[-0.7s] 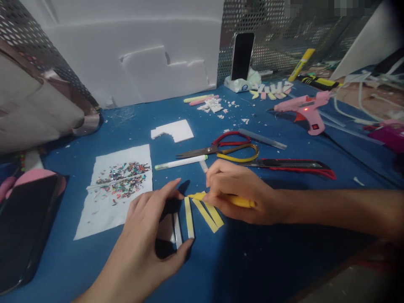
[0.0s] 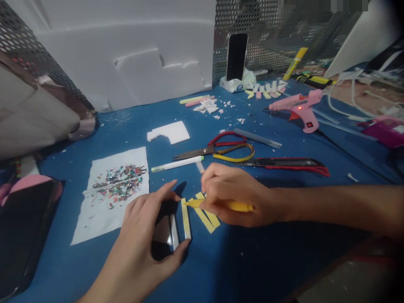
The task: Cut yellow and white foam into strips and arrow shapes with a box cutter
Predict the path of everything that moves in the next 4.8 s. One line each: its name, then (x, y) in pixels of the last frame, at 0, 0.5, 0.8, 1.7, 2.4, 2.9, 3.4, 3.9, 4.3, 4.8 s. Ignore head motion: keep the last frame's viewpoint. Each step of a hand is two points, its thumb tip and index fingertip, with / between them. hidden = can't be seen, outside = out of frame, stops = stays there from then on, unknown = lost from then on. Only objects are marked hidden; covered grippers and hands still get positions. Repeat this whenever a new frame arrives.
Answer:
yellow highlighter marker: (220, 205) (221, 208) (220, 206) (225, 217) (227, 219) (228, 227) (227, 227) (229, 222) (218, 217) (218, 216)
yellow foam strip: (186, 219) (186, 219) (186, 219) (186, 219) (186, 219) (186, 219) (186, 219) (184, 235) stops
left hand: (178, 230)/(177, 185) (178, 231)/(177, 186) (179, 230)/(178, 186) (178, 232)/(177, 186) (177, 232)/(177, 187) (179, 231)/(177, 186) (176, 226)/(175, 185) (172, 225)/(175, 187) (171, 223)/(173, 186) (181, 251)/(178, 189)
right hand: (210, 211)/(217, 212) (209, 210)/(214, 212) (209, 212)/(214, 213) (215, 228)/(226, 228) (218, 229)/(228, 232) (220, 240)/(230, 240) (219, 239)/(229, 239) (220, 231)/(224, 234) (210, 232)/(205, 225) (208, 227)/(207, 220)

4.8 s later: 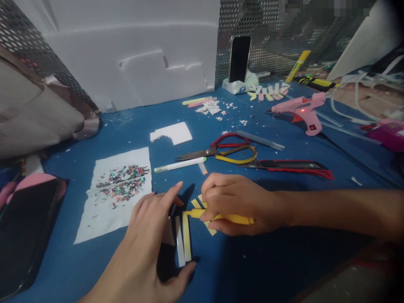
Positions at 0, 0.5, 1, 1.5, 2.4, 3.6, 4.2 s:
yellow highlighter marker: (221, 217) (224, 217) (224, 219) (226, 232) (225, 229) stops
yellow foam strip: (187, 237) (186, 236) (186, 235) (187, 235) (187, 224) stops
white foam strip: (180, 241) (179, 239) (179, 239) (180, 237) (180, 227) stops
left hand: (183, 252)/(181, 190) (178, 248)/(181, 190) (178, 246)/(179, 190) (179, 244)/(177, 187) (183, 233)/(177, 183) (175, 237)/(175, 187) (176, 235)/(176, 186)
right hand: (211, 229)/(210, 222) (214, 227)/(215, 226) (216, 232)/(213, 227) (221, 253)/(218, 243) (220, 248)/(221, 241) (220, 243)/(222, 238) (221, 245)/(226, 241)

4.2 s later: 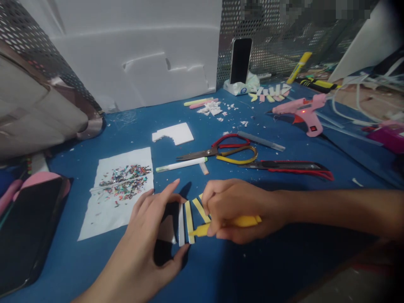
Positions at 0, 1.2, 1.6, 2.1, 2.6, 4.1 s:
yellow highlighter marker: (226, 226) (231, 229) (230, 226) (223, 207) (221, 200) (221, 203)
right hand: (221, 243)/(227, 239) (224, 244)/(231, 241) (221, 235)/(227, 236) (213, 213)/(219, 215) (213, 204)/(218, 208) (212, 210)/(213, 211)

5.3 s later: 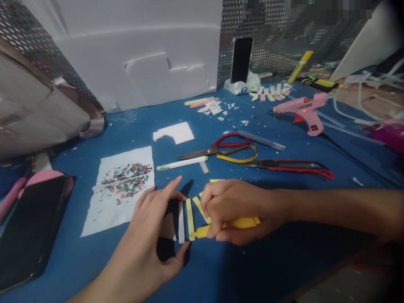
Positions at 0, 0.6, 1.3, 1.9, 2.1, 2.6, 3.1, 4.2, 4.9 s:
yellow highlighter marker: (225, 226) (223, 217) (226, 221) (227, 221) (231, 224) (231, 219) (227, 222) (226, 222) (225, 217)
right hand: (220, 244)/(224, 238) (217, 231)/(220, 229) (220, 237)/(223, 236) (220, 234)/(223, 233) (223, 237)/(231, 235) (219, 225)/(225, 229) (219, 234)/(218, 232) (220, 237)/(221, 235) (218, 232)/(220, 231)

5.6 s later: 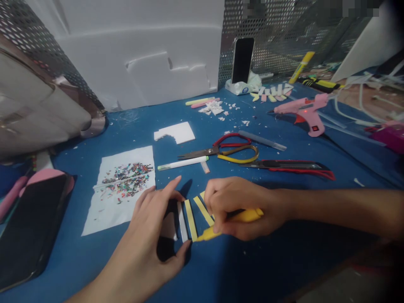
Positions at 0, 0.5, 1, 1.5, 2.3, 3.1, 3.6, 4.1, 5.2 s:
yellow highlighter marker: (230, 225) (227, 214) (224, 213) (231, 224) (228, 211) (230, 227) (226, 218) (230, 223) (237, 209)
yellow foam strip: (191, 221) (192, 221) (191, 221) (191, 221) (192, 221) (191, 221) (191, 221) (190, 216) (185, 193)
white foam strip: (182, 223) (183, 222) (182, 223) (182, 223) (183, 223) (183, 223) (183, 223) (182, 221) (200, 242)
left hand: (180, 233)/(180, 183) (180, 232)/(180, 184) (180, 233)/(180, 184) (180, 233)/(181, 183) (180, 232)/(181, 183) (180, 232)/(181, 183) (180, 232)/(182, 183) (178, 233)/(177, 184) (196, 290)/(201, 256)
right hand: (221, 234)/(226, 232) (218, 222)/(224, 223) (216, 220)/(222, 221) (220, 230)/(227, 229) (217, 214)/(224, 218) (222, 236)/(224, 234) (218, 227)/(219, 227) (223, 235)/(224, 233) (226, 206)/(230, 216)

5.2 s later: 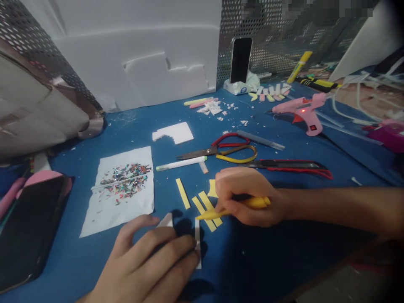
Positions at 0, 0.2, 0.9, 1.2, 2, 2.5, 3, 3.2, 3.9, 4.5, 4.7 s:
yellow highlighter marker: (235, 209) (235, 223) (235, 224) (238, 232) (233, 216) (232, 210) (234, 221) (233, 211) (233, 227) (234, 217) (232, 208)
white foam strip: (198, 242) (198, 242) (198, 242) (198, 240) (197, 233) (196, 228) stops
left hand: (194, 291)/(200, 257) (185, 285)/(202, 272) (181, 280)/(200, 274) unknown
right hand: (224, 206)/(228, 216) (224, 223)/(227, 228) (224, 225)/(236, 230) (227, 231)/(240, 237) (224, 216)/(231, 224) (222, 208)/(235, 214) (224, 219)/(239, 224) (221, 208)/(236, 214) (222, 224)/(240, 228) (222, 211)/(239, 217) (221, 207)/(239, 214)

